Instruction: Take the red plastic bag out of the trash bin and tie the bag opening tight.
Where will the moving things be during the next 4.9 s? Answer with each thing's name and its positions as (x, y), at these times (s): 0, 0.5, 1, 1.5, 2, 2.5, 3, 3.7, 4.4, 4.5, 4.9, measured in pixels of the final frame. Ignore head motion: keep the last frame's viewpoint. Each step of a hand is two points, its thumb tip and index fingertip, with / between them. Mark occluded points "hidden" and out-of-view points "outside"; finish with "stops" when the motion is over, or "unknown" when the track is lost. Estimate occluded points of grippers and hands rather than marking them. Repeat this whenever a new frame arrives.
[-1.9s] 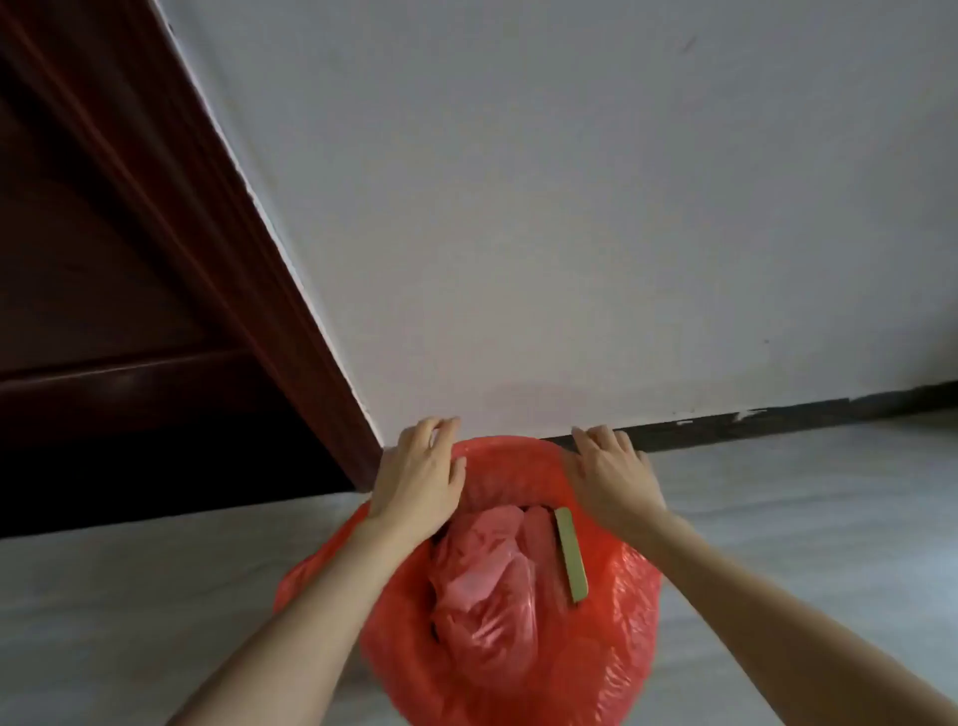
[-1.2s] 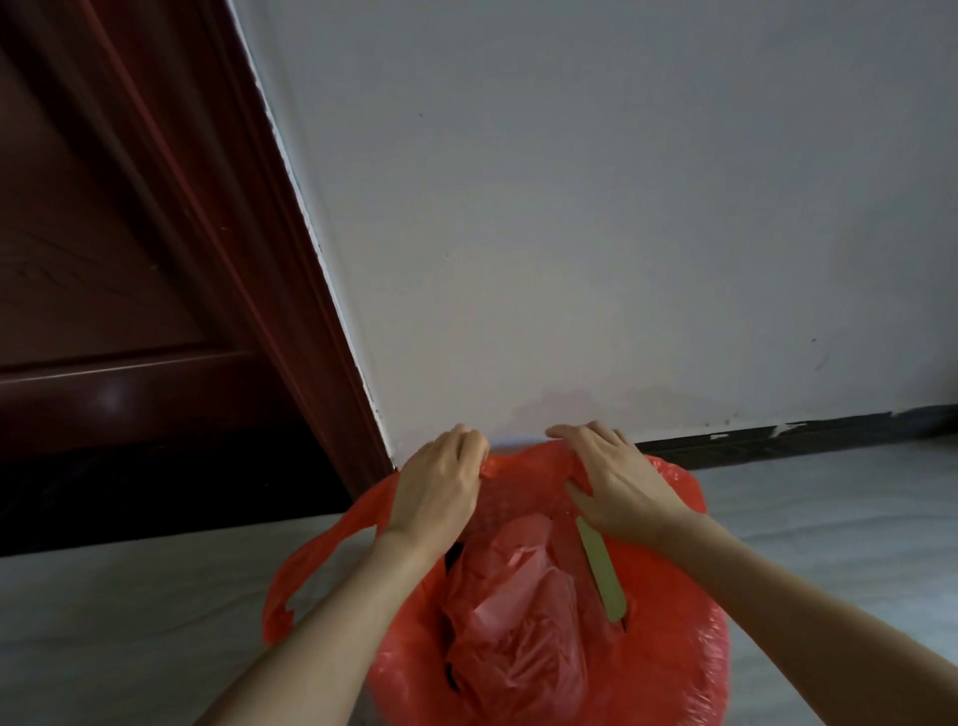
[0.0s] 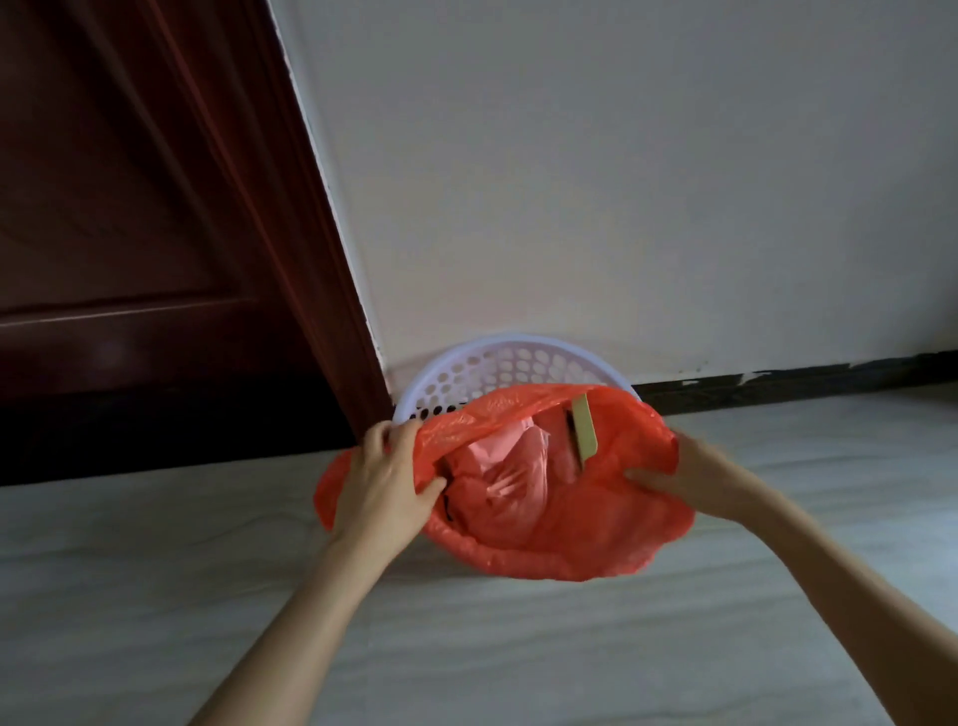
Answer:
red plastic trash bag: (546, 482) (563, 470) (575, 473) (524, 536) (539, 492) (543, 539) (528, 469) (572, 450) (552, 464) (560, 459) (545, 453)
lavender perforated trash bin: (521, 442) (521, 442) (521, 442) (521, 442) (521, 442) (521, 442) (521, 442) (576, 492) (560, 487) stops
left hand: (441, 472)/(416, 418) (459, 470)/(450, 425) (459, 429)/(441, 455) (452, 424)/(453, 396) (425, 481)/(426, 468) (456, 459)/(488, 437) (409, 462)/(411, 463) (454, 447)/(455, 458) (433, 440)/(436, 435) (440, 436)/(443, 437) (445, 456)/(447, 422)
right hand: (610, 469)/(647, 459) (652, 421)/(644, 402) (673, 406)/(643, 375) (581, 646)/(535, 498) (630, 452)/(620, 480) (517, 495)/(501, 494) (557, 415)/(561, 422) (628, 384)/(624, 394) (585, 508)/(600, 394) (604, 531)/(624, 416) (609, 446)/(589, 430)

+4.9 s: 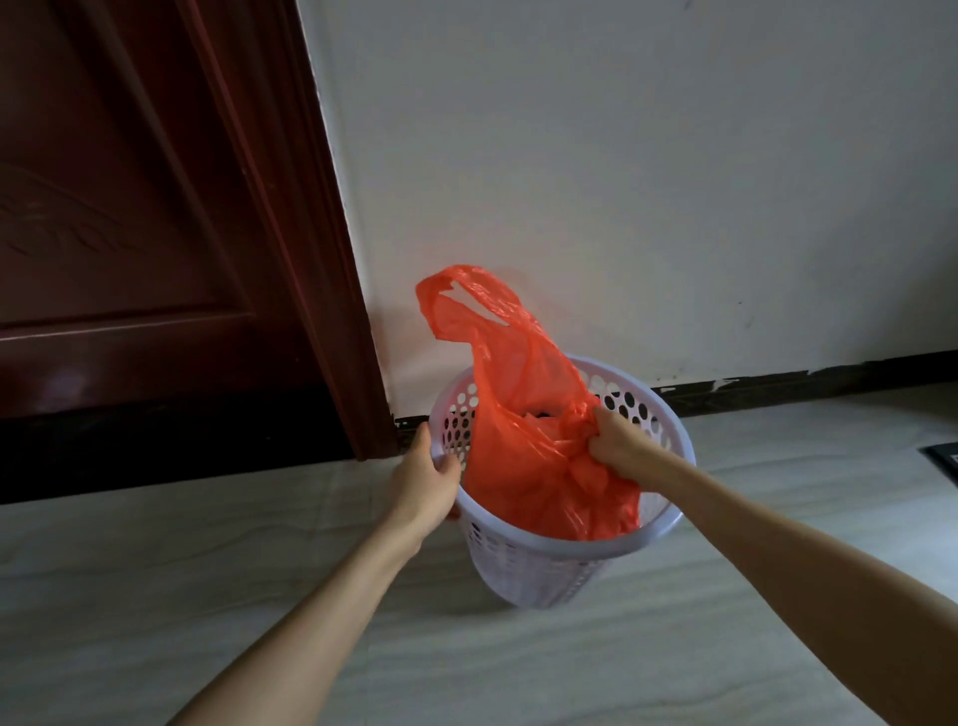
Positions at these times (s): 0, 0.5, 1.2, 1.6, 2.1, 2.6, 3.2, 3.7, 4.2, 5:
red plastic trash bag: (539, 449) (529, 434) (427, 314) (126, 421) outside (14, 578) (141, 544) (130, 554) (81, 567) (144, 576)
lavender perforated trash bin: (557, 482) (531, 486) (489, 452) stops
left hand: (447, 452)/(448, 421) (418, 454)/(407, 420) (224, 283)/(123, 266) outside outside outside outside outside outside outside
right hand: (598, 439)/(579, 426) (593, 406)/(572, 386) (492, 230)/(471, 207) (171, 293)/(100, 278) (156, 423)/(154, 384) (130, 411)/(171, 346) (261, 387)/(252, 388) (223, 438)/(226, 418) (171, 367)/(144, 358) (137, 490)/(163, 433)

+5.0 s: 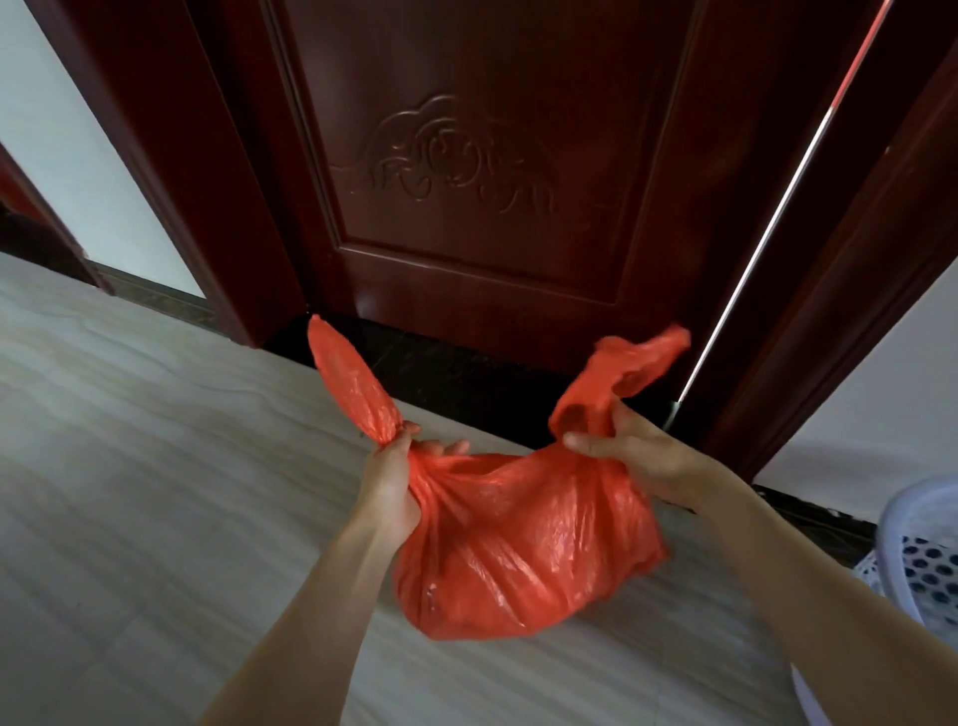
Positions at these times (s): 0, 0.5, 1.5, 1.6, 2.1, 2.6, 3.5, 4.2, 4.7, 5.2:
red plastic trash bag: (521, 531) (526, 542) (544, 545) (547, 541) (526, 532) (528, 562) (532, 580) (527, 589) (521, 595) (521, 587)
left hand: (414, 426)/(426, 427) (443, 475)/(459, 455) (469, 446)/(476, 441) (459, 443)/(473, 437) (454, 450)/(468, 449) (473, 451)/(483, 458) (481, 459)/(495, 483) (518, 495)/(523, 488) (520, 512)/(531, 510) (506, 493)/(516, 479)
right hand: (553, 450)/(562, 399) (595, 427)/(588, 432) (582, 426)/(582, 444) (577, 422)/(590, 456) (572, 441)/(562, 428) (555, 450)/(537, 459) (551, 466)/(543, 466) (517, 480)/(520, 475) (510, 493)/(509, 479) (526, 465)/(506, 464)

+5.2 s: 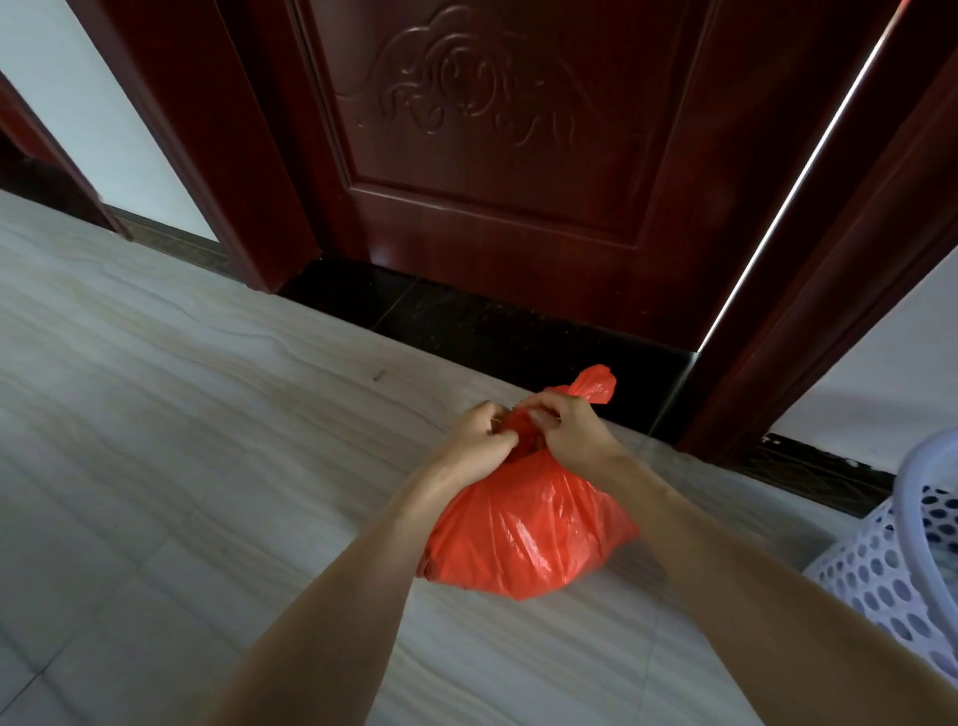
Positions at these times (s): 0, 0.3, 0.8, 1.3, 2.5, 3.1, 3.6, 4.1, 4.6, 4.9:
red plastic trash bag: (524, 521) (527, 514) (537, 526) (535, 521) (522, 500) (515, 494) (533, 499) (534, 504) (534, 505) (519, 480)
left hand: (512, 433)/(523, 419) (509, 458)/(518, 421) (522, 436)/(521, 413) (479, 395)/(490, 404) (495, 421)/(481, 436) (409, 391)/(397, 387) (534, 460)/(531, 428) (533, 436)/(501, 423) (473, 364)/(510, 382) (429, 425)/(446, 419)
right hand: (533, 406)/(513, 405) (534, 413)/(520, 425) (547, 434)/(513, 429) (531, 423)/(524, 430) (552, 405)/(541, 403) (551, 400)/(545, 396) (558, 413)/(552, 419) (542, 423)/(544, 428) (523, 417)/(517, 426) (567, 420)/(566, 427)

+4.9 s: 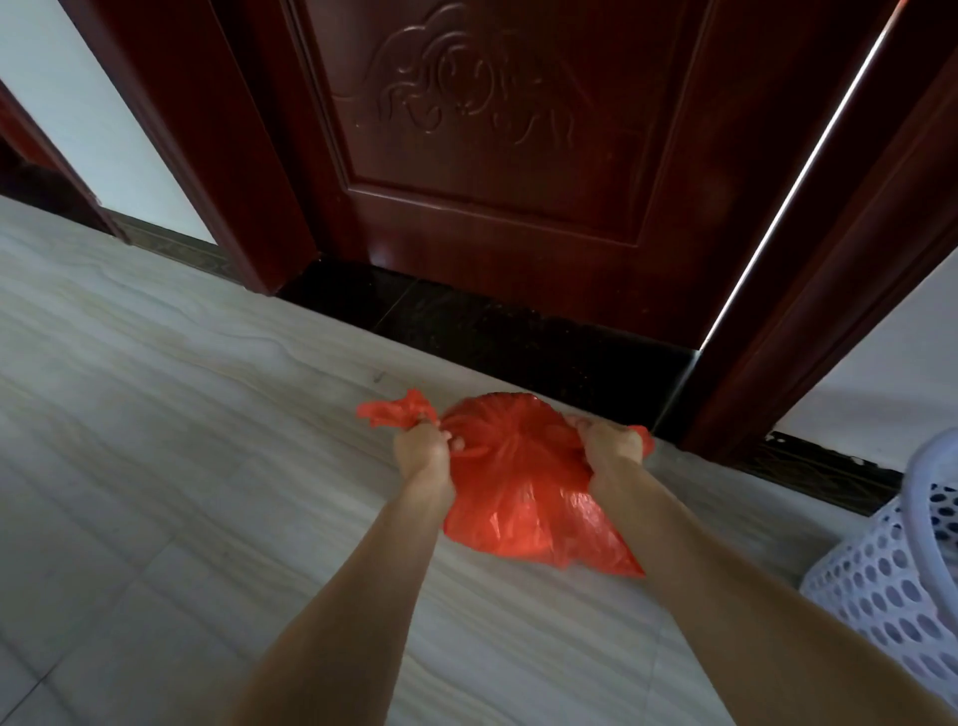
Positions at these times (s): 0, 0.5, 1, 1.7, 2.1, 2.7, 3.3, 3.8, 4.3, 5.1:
red plastic trash bag: (521, 482) (520, 510) (507, 516) (517, 539) (511, 570) (500, 479) (473, 521) (483, 499) (521, 476) (551, 530)
left hand: (430, 428)/(447, 421) (395, 379)/(451, 402) (474, 408)/(494, 425) (517, 444)/(497, 441) (541, 485)/(522, 473) (448, 399)/(474, 398) (465, 452)/(499, 417) (495, 456)/(487, 421) (528, 453)/(516, 405) (554, 454)/(535, 427)
right hand: (569, 420)/(568, 427) (600, 433)/(581, 428) (586, 474)/(563, 446) (612, 391)/(609, 381) (552, 410)/(551, 421) (599, 455)/(601, 439) (592, 431)/(602, 380) (539, 373)/(523, 389) (578, 385)/(567, 394) (616, 420)/(604, 399)

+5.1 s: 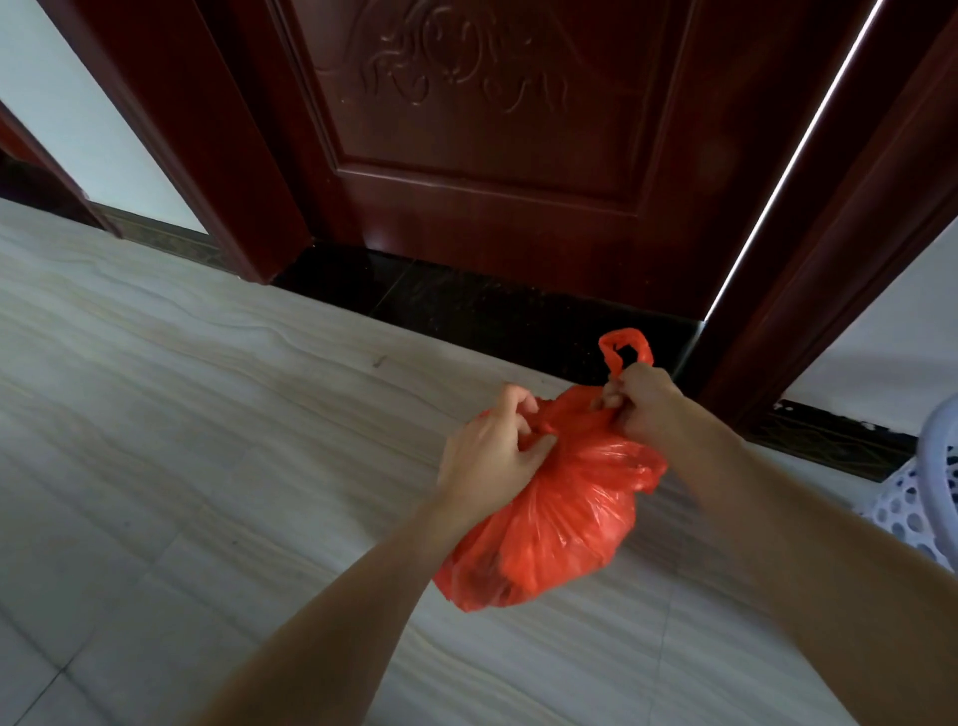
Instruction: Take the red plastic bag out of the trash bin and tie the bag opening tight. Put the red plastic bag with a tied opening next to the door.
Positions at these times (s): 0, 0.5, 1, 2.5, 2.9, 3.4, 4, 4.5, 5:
red plastic trash bag: (557, 506) (565, 502) (320, 488) hidden hidden hidden hidden hidden hidden
left hand: (557, 430)/(537, 404) (531, 487)/(525, 473) (138, 487)/(163, 458) unknown
right hand: (621, 393)/(607, 373) (674, 424)/(669, 413) (367, 279)/(332, 326) unknown

